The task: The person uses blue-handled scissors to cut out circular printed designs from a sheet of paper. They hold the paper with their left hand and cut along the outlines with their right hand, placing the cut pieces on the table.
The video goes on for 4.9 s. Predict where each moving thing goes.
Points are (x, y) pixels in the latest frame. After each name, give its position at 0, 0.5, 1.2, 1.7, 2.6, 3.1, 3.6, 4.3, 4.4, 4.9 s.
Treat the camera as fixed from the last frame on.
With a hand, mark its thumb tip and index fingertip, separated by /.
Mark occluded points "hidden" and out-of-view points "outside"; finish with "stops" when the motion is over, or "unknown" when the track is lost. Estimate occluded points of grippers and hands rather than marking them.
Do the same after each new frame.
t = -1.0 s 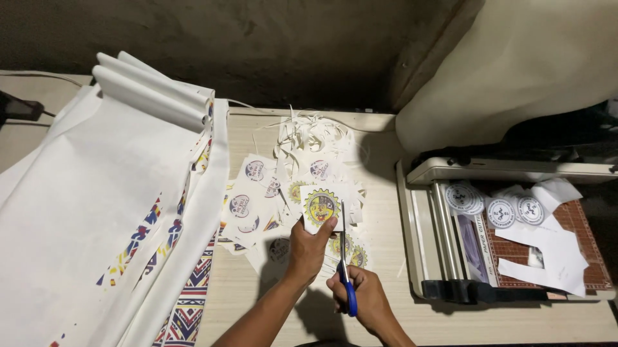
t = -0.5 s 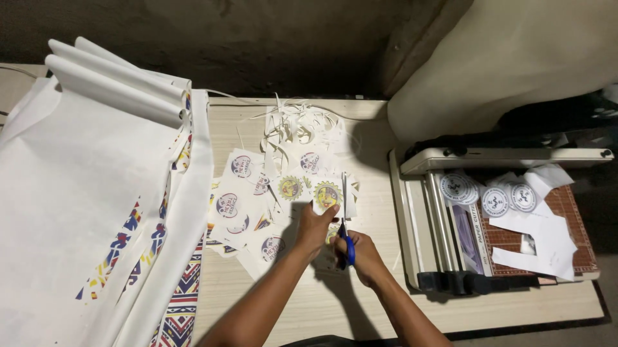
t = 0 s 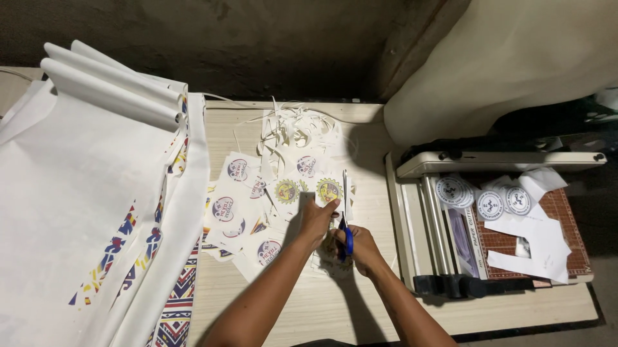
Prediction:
blue-handled scissors: (346, 220) (348, 218) (361, 212) (343, 230) (336, 244) (312, 246) (318, 235) (344, 230) (346, 231) (361, 206)
paper piece with yellow gear logo: (329, 191) (331, 190) (328, 230) (321, 235) (321, 235) (321, 235) hidden hidden hidden hidden
paper piece with yellow gear logo: (287, 191) (287, 191) (287, 191) (287, 191) (284, 189) (285, 191) (294, 184) (328, 196) (331, 198) (331, 213)
left hand: (338, 200)/(332, 197) (341, 198)/(336, 195) (333, 241)/(316, 227) (284, 201)/(275, 181) (276, 193)/(270, 192) (280, 200)/(282, 197) (287, 192)/(288, 193) (323, 204)/(321, 199) (328, 207)/(326, 206) (329, 222)/(328, 222)
right hand: (333, 231)/(335, 237) (335, 227)/(338, 236) (346, 224)/(347, 221) (333, 248)/(339, 248) (322, 260)/(330, 260) (298, 261)/(304, 265) (304, 249)/(311, 254) (329, 241)/(333, 248) (332, 240)/(336, 247) (344, 221)/(347, 218)

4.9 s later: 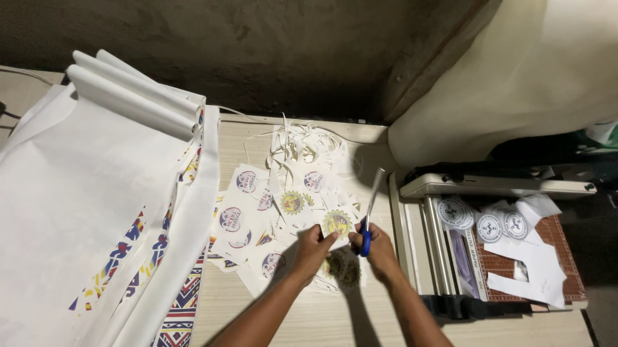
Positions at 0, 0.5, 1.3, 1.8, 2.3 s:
blue-handled scissors: (368, 220) (345, 223) (323, 241) (329, 245) (346, 243)
paper piece with yellow gear logo: (338, 226) (329, 264) hidden hidden hidden
paper piece with yellow gear logo: (293, 202) (295, 206) (302, 191) (309, 193) (332, 209)
left hand: (335, 234)/(334, 235) (303, 217)/(295, 214) (307, 198)/(306, 196) (314, 200)/(313, 197) (336, 217)/(334, 216)
right hand: (350, 234)/(354, 231) (330, 234)/(333, 235) (311, 257)/(314, 260) (314, 257)/(320, 263) (333, 251)/(337, 259)

